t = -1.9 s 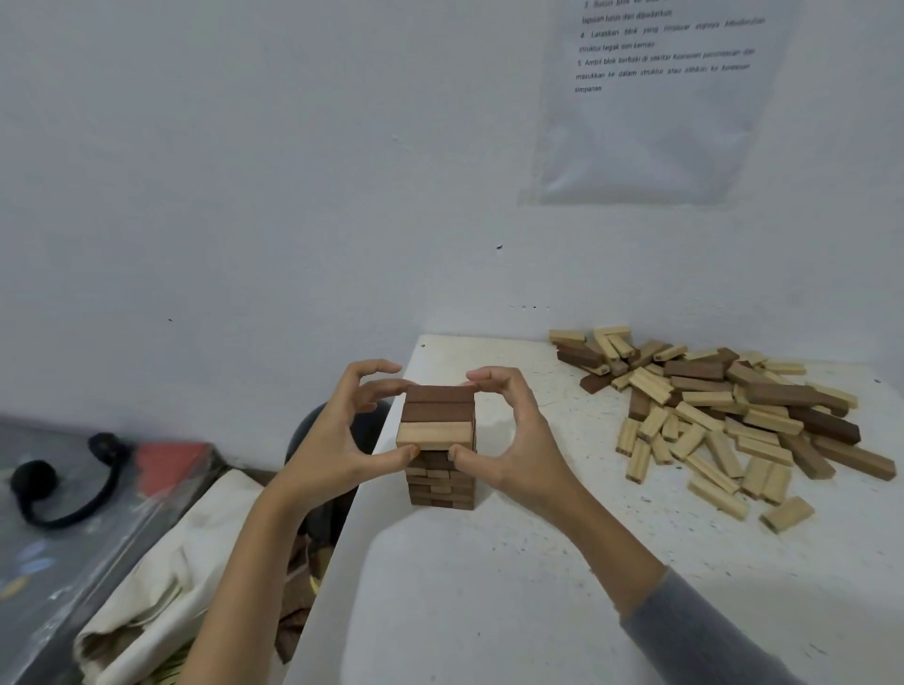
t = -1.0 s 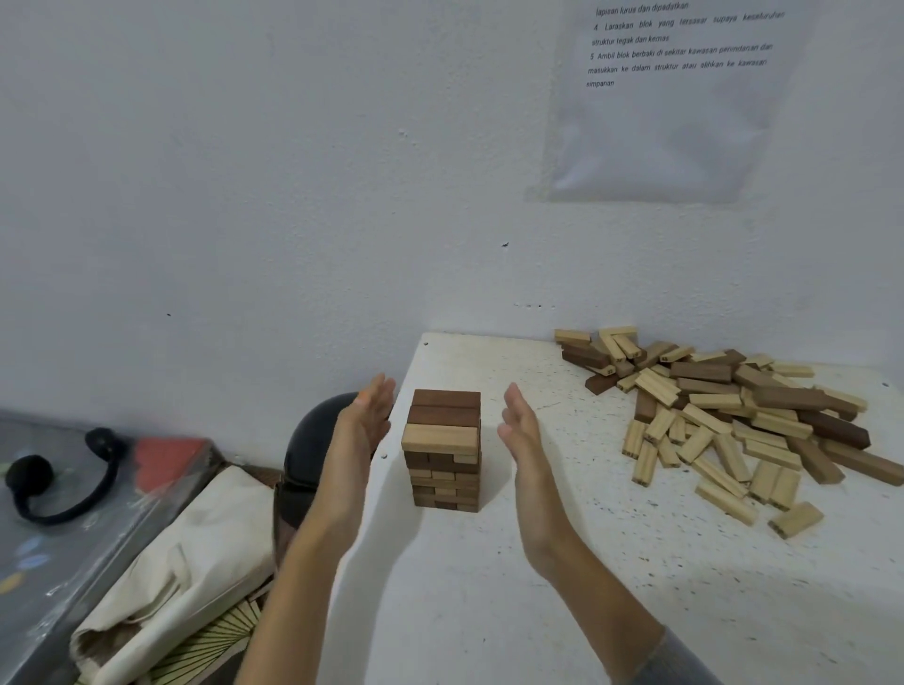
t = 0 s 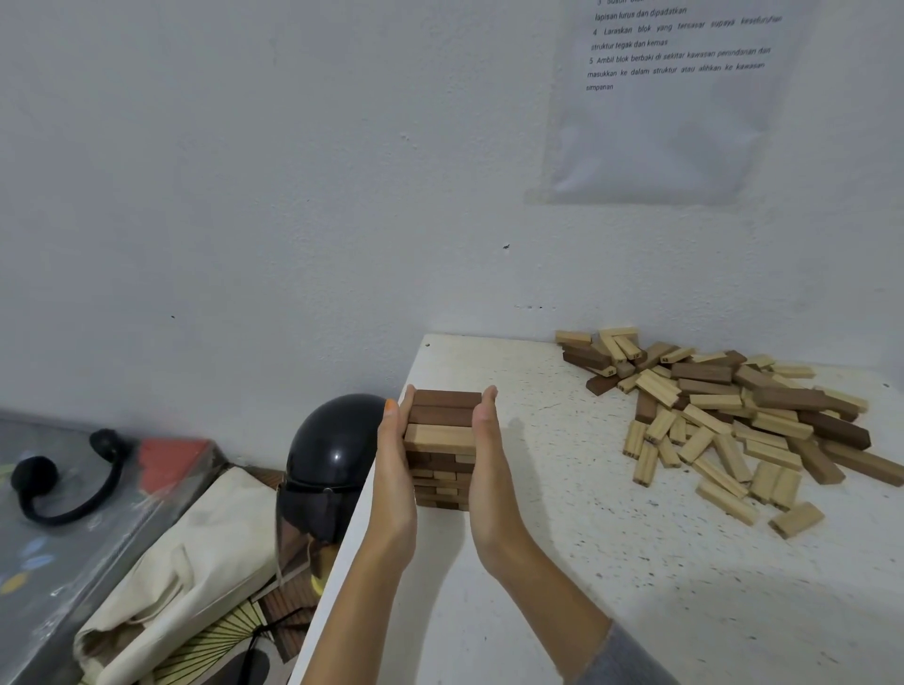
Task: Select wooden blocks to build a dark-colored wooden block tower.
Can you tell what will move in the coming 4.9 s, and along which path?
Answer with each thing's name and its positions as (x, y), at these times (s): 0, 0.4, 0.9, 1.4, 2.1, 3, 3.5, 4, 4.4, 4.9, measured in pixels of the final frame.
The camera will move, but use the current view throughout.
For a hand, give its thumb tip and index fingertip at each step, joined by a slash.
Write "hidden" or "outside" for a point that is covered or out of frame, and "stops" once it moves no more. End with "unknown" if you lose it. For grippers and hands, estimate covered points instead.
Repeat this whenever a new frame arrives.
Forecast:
medium-brown wooden block: (790, 398) (790, 398) (790, 398) (790, 398) (790, 398) (794, 398) (772, 366) (704, 339) (704, 347) (695, 341)
medium-brown wooden block: (816, 459) (816, 459) (816, 459) (816, 459) hidden (827, 457) (864, 429) (836, 356) (792, 358) (795, 342)
left hand: (408, 399)/(452, 390) (407, 397)/(446, 389) (407, 400)/(436, 391) (447, 387)/(445, 340) (736, 441)/(765, 451) (795, 404)/(815, 383) (758, 367)/(784, 334) (714, 336)/(714, 316) (714, 347)/(717, 329) (705, 342)/(709, 319)
right hand: (471, 406)/(463, 387) (464, 404)/(459, 390) (477, 397)/(466, 384) (541, 408)/(527, 379) (792, 473)/(767, 455) (807, 467)/(826, 455) (882, 414)/outside (787, 360)/(777, 345) (748, 370)/(737, 362) (757, 346)/(756, 337)

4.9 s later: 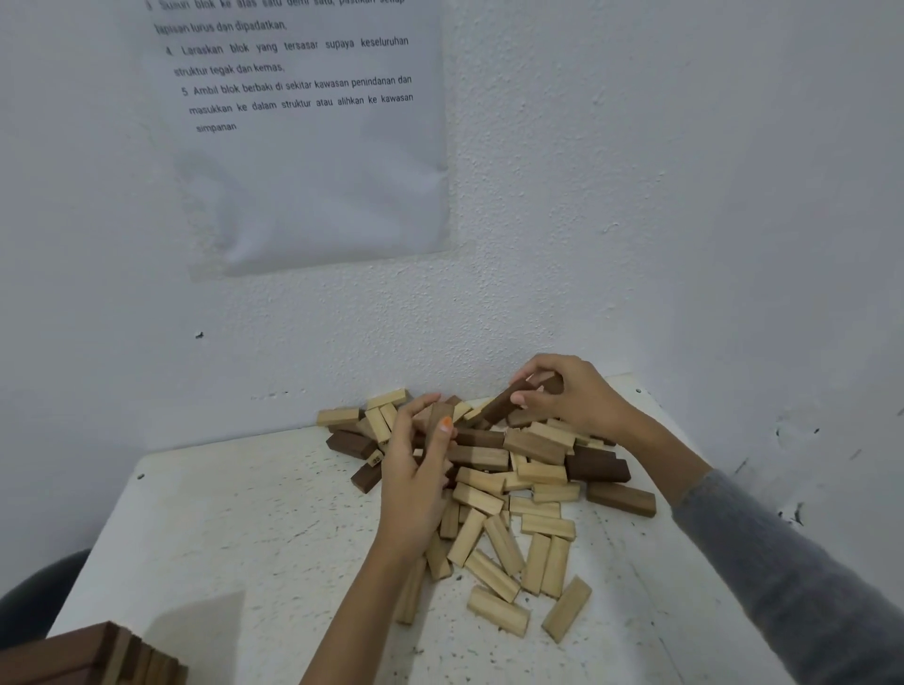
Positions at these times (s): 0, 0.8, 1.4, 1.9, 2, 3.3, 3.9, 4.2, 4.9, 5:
medium-brown wooden block: (439, 419) (381, 562) outside outside outside outside outside outside outside outside
dark brown wooden block: (499, 407) (432, 568) outside outside outside outside outside outside outside outside
medium-brown wooden block: (544, 387) (469, 539) (400, 660) hidden hidden outside stops
left hand: (446, 420)/(445, 393) (379, 560)/(390, 525) outside/(335, 661) outside/(320, 665) outside/(314, 674) outside/(317, 662) outside/(320, 666) outside/(322, 668) outside/(326, 676) outside/(325, 678)
right hand: (514, 396)/(512, 384) (420, 528)/(410, 522) (354, 649)/(351, 664) (339, 670)/(359, 645) (350, 665)/(364, 616) outside/(363, 644) outside/(362, 644) outside/(361, 641) outside/(359, 644) outside/(358, 647)

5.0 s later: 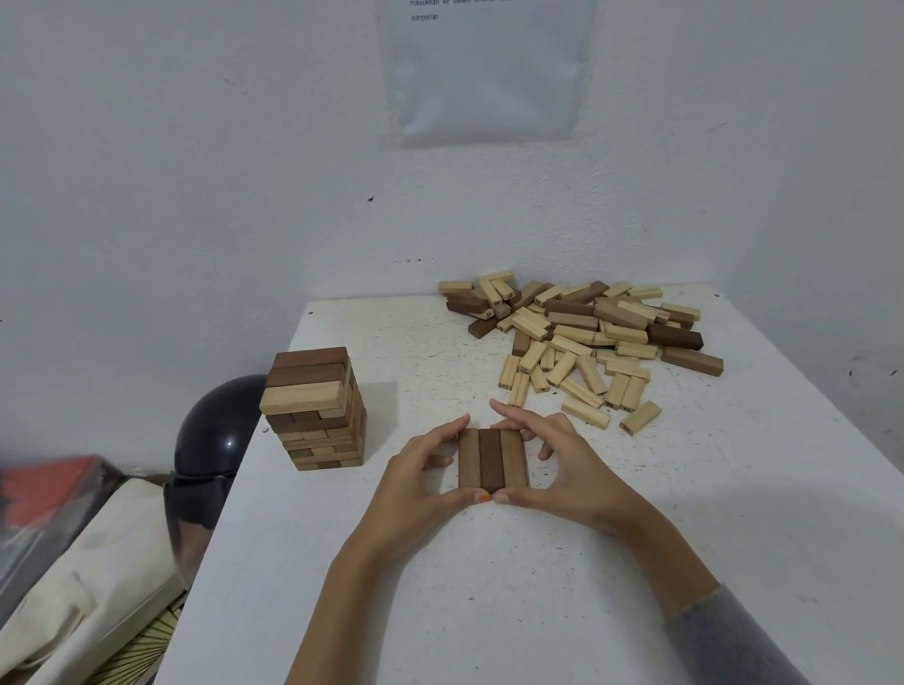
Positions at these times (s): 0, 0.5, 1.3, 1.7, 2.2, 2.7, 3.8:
medium-brown wooden block: (469, 458) (473, 448) (322, 352) (269, 364) (271, 371) stops
dark brown wooden block: (490, 459) (497, 448) (351, 350) (294, 361) stops
medium-brown wooden block: (514, 458) (520, 448) (382, 348) (324, 359) (325, 365) stops
left hand: (486, 495)/(468, 418) (492, 486)/(472, 403) (341, 400)/(316, 309) (284, 406)/(264, 324) (285, 405)/(268, 332) (216, 339)/(243, 322) (254, 338)/(295, 342)
right hand: (491, 495)/(494, 398) (497, 490)/(500, 392) (357, 398)/(347, 297) (294, 403)/(291, 315) (294, 405)/(294, 324) (370, 343)/(365, 317) (328, 331)/(344, 330)

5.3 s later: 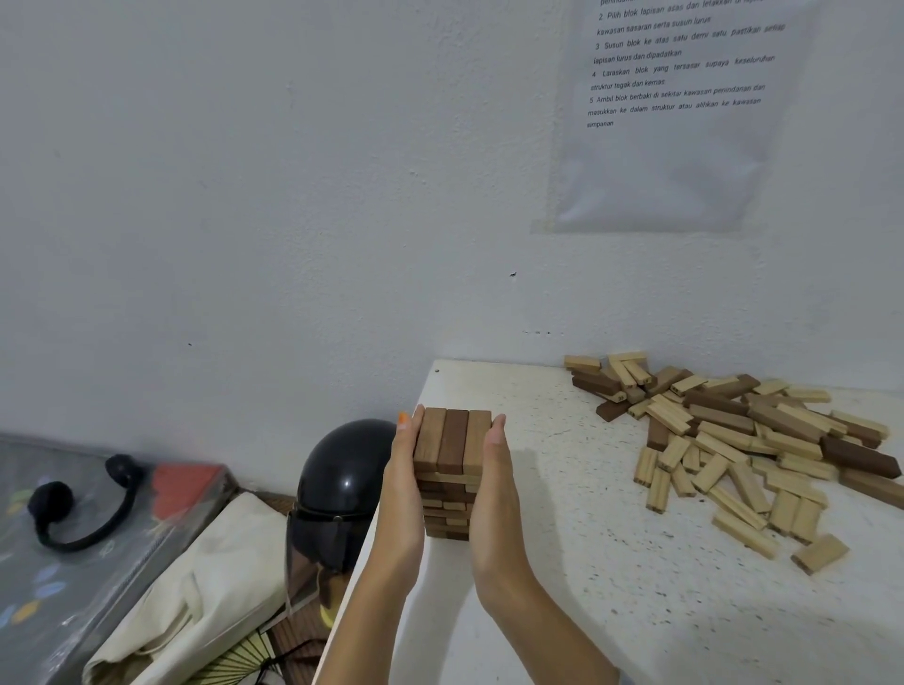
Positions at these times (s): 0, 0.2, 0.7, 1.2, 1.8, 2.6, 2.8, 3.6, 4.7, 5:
medium-brown wooden block: (722, 418) (722, 418) (722, 418) (722, 418) (750, 416) hidden hidden (613, 386) (627, 409) (622, 466)
dark brown wooden block: (716, 403) (716, 403) (716, 403) (716, 403) (716, 403) (716, 403) (716, 403) hidden (671, 421) (663, 474)
tan-brown wooden block: (784, 421) (784, 421) (784, 421) (784, 421) (799, 418) (776, 426) hidden hidden (717, 413) (705, 461)
left hand: (425, 407)/(459, 410) (405, 408)/(435, 394) (478, 336)/(483, 304) (718, 430)/(738, 404) (739, 416)/(761, 405) (749, 444)/(746, 435) (733, 414)/(736, 402) (612, 378)/(611, 365) (624, 387)/(626, 372) (618, 440)/(620, 421)
right hand: (491, 435)/(478, 407) (498, 410)/(481, 403) (593, 389)/(573, 357) (777, 449)/(755, 429) (805, 413)/(793, 401) (775, 427)/(762, 409) (805, 399)/(786, 373) (631, 381)/(646, 372) (692, 399)/(688, 381) (681, 442)/(674, 428)

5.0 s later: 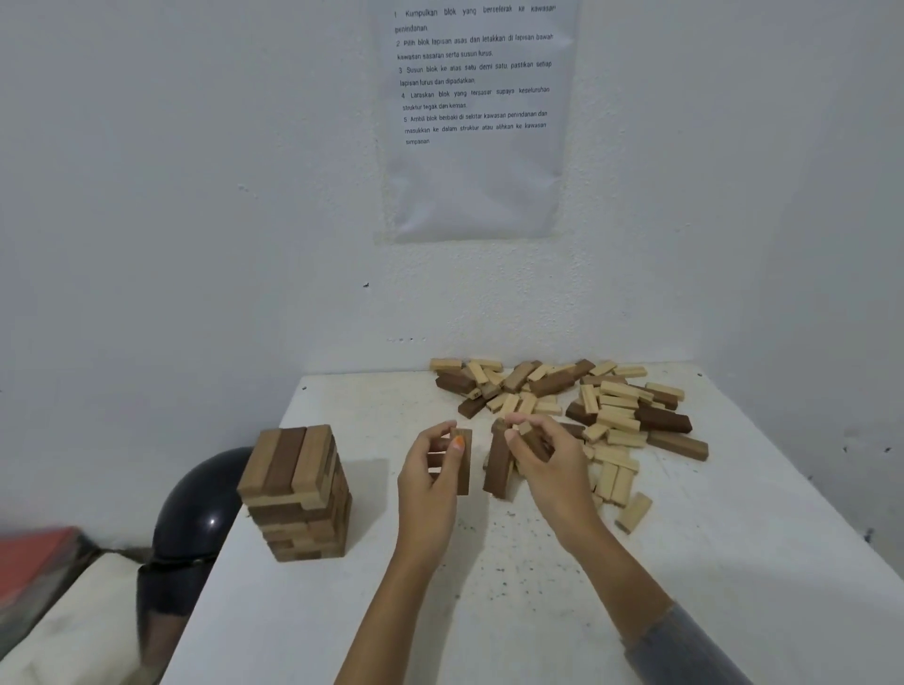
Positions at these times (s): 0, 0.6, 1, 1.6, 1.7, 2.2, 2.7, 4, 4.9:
medium-brown wooden block: (460, 460) (451, 543) (452, 553) (471, 569) (474, 570) (479, 560) (487, 556) stops
dark brown wooden block: (499, 462) (479, 553) (482, 558) (489, 558) (490, 556) (480, 536) (486, 531) stops
tan-brown wooden block: (534, 443) (496, 523) (521, 515) (499, 539) (500, 536) (478, 520) (484, 515) stops
left hand: (454, 437)/(457, 418) (451, 510)/(452, 497) (427, 523)/(434, 494) (456, 546)/(453, 508) (462, 548)/(453, 508) (462, 574)/(447, 495) (466, 577)/(443, 492) (472, 573)/(465, 504) (477, 570)/(468, 532)
right hand: (509, 430)/(504, 418) (479, 515)/(467, 496) (517, 510)/(527, 470) (458, 587)/(491, 505) (460, 585)/(503, 493) (474, 566)/(485, 489) (507, 565)/(524, 496) (505, 553)/(499, 498) (504, 565)/(495, 526)

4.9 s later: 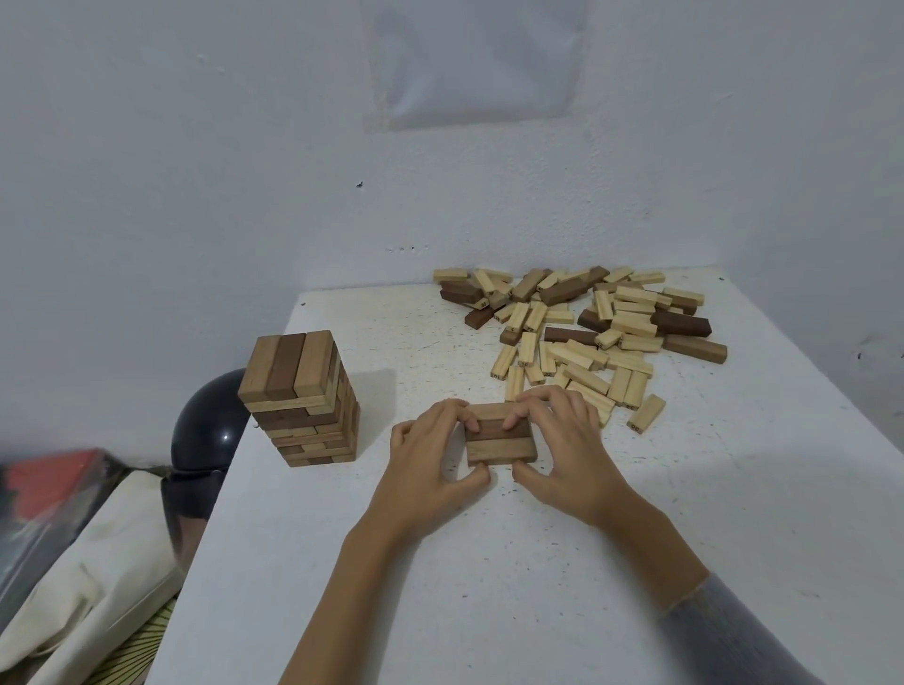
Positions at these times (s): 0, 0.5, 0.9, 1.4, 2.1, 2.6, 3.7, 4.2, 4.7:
medium-brown wooden block: (501, 451) (503, 453) (513, 408) (426, 330) (280, 361) (277, 371) stops
dark brown wooden block: (499, 429) (499, 431) (505, 383) (420, 303) (279, 337) (275, 349) stops
tan-brown wooden block: (494, 411) (496, 412) (501, 363) (411, 280) (275, 316) (273, 329) stops
left hand: (488, 466)/(479, 432) (488, 470)/(468, 420) (501, 426)/(477, 367) (411, 352)/(374, 282) (260, 379)/(225, 316) (257, 386)/(229, 331) (202, 347)/(258, 322) (219, 343)/(267, 321) (160, 339)/(201, 309)
right hand: (515, 461)/(506, 426) (516, 464)/(510, 410) (526, 423)/(525, 360) (447, 348)/(450, 279) (298, 378)/(304, 300) (287, 387)/(294, 312) (282, 331)/(309, 315) (278, 330)/(329, 300) (346, 305)/(359, 285)

